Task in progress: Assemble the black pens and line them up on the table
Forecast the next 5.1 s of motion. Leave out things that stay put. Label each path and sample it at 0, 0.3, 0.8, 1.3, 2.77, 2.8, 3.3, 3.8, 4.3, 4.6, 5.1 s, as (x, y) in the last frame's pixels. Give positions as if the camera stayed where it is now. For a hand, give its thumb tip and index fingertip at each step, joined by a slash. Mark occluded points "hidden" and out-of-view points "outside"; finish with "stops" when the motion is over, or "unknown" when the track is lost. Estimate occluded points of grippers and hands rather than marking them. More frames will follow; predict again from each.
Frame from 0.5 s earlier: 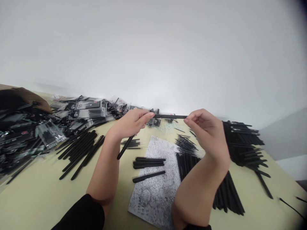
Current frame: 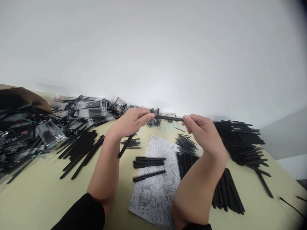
black pen barrel: (161, 117) (160, 116) (159, 122) (157, 119) (159, 118) (159, 118) (156, 114) (156, 114) (154, 114) (154, 114) (151, 112)
black capped pen: (129, 141) (129, 141) (136, 144) (135, 143) (132, 142) (132, 142) (132, 139) (131, 138) (130, 138) (131, 139) (129, 137)
black pen tip section: (179, 119) (179, 117) (172, 127) (165, 123) (167, 122) (167, 122) (163, 117) (170, 122) (162, 120) (164, 122) (161, 119)
left hand: (154, 114)/(144, 124) (154, 114)/(146, 124) (165, 123)/(158, 128) (163, 123)/(164, 122) (162, 119)/(160, 122) (162, 118)/(160, 123) (156, 112)/(150, 120) (154, 111)/(148, 119) (153, 111)/(148, 119) (154, 112)/(149, 120) (150, 109)/(144, 118)
right hand: (183, 116)/(184, 128) (181, 120)/(182, 119) (170, 117)/(168, 124) (163, 116)/(163, 130) (166, 114)/(166, 128) (165, 114)/(166, 128) (164, 115)/(164, 127) (164, 123)/(166, 120) (162, 121)/(161, 125) (158, 125)/(164, 124) (161, 121)/(160, 123)

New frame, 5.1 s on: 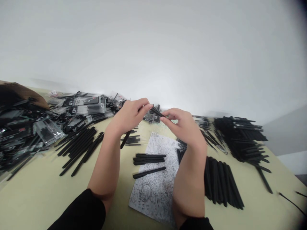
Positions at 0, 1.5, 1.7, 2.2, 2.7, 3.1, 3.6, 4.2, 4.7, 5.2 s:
black pen barrel: (151, 108) (145, 105) (146, 106) (146, 106) (146, 107) stops
black pen tip section: (162, 116) hidden hidden hidden hidden hidden (213, 149) hidden hidden hidden
left hand: (151, 105)/(144, 115) (142, 103)/(136, 112) (144, 104)/(136, 113) (145, 104)/(137, 113) (146, 105)/(138, 114) stops
right hand: (162, 118)/(160, 120) (195, 131)/(193, 134) (199, 137)/(197, 138) (200, 136)/(201, 143) (205, 137)/(206, 143) (208, 141)/(207, 143) (202, 141)/(203, 143) (206, 144)/(204, 144) (202, 138)/(206, 145) unknown

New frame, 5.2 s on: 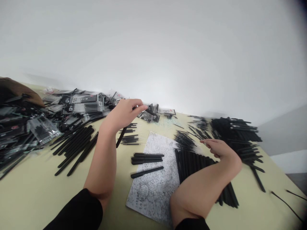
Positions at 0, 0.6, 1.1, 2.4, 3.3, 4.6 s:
black pen barrel: (143, 107) (143, 107) (143, 107) (143, 108) (144, 107) (123, 99)
black capped pen: (123, 132) (123, 132) (123, 132) (123, 132) (123, 132) (106, 125)
thin pen ink refill: hidden (196, 142) (198, 142) (196, 142) (168, 122) (165, 110)
left hand: (146, 106)/(137, 115) (146, 106)/(138, 115) (146, 106)/(138, 115) (146, 107)/(139, 116) (146, 106)/(140, 114) (122, 96)/(119, 107)

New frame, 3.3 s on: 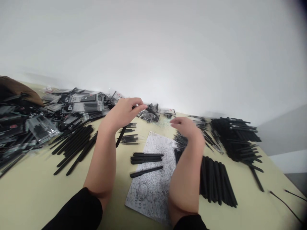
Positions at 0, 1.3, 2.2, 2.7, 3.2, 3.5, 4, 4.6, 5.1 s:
black pen barrel: (143, 107) (122, 98) (126, 99) (130, 101) (133, 99) (134, 98) (131, 97) (138, 101) (148, 107)
black capped pen: (123, 132) (106, 125) (107, 126) (109, 127) (113, 126) (114, 125) (111, 125) (116, 127) (126, 133)
thin pen ink refill: (167, 122) (165, 109) (169, 110) (167, 110) (168, 108) (167, 107) (155, 106) (152, 108) hidden
black pen tip section: hidden (186, 117) (197, 122) (199, 122) (199, 120) (199, 119) (184, 118) (173, 123) (165, 118)
left hand: (146, 106)/(140, 114) (121, 95)/(118, 106) (124, 96)/(119, 108) (128, 98)/(118, 110) (131, 95)/(124, 108) (130, 94)/(124, 108) (129, 93)/(122, 105) (135, 97)/(126, 108) (152, 106)/(145, 114)
right hand: (173, 126)/(170, 125) (178, 114)/(175, 118) (190, 115)/(185, 120) (190, 115)/(185, 120) (190, 114)/(185, 117) (190, 112)/(185, 115) (170, 114)/(169, 115) (161, 119)/(161, 122) (159, 117)/(160, 120)

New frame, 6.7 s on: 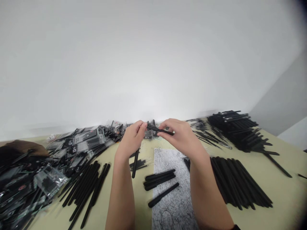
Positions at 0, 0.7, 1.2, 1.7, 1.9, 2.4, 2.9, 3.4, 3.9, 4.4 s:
left hand: (146, 123)/(145, 133) (149, 125)/(145, 136) (149, 128)/(150, 130) (151, 130)/(151, 129) (155, 131)/(152, 127) (152, 126)/(153, 130) (154, 127)/(153, 131) (157, 133)/(153, 128) (153, 125)/(151, 132) (156, 131)/(154, 127)

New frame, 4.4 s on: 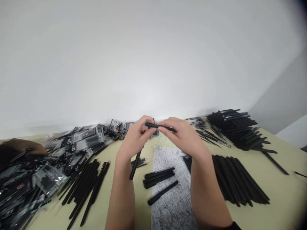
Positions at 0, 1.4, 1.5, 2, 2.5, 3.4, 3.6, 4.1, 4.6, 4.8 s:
left hand: (156, 130)/(154, 126) (157, 131)/(156, 129) (156, 131)/(155, 128) (154, 128)/(156, 129) (153, 125)/(155, 129) (154, 125)/(153, 135) (156, 127)/(157, 130) (153, 124)/(152, 129) (153, 125)/(154, 128) (155, 127)/(155, 126)

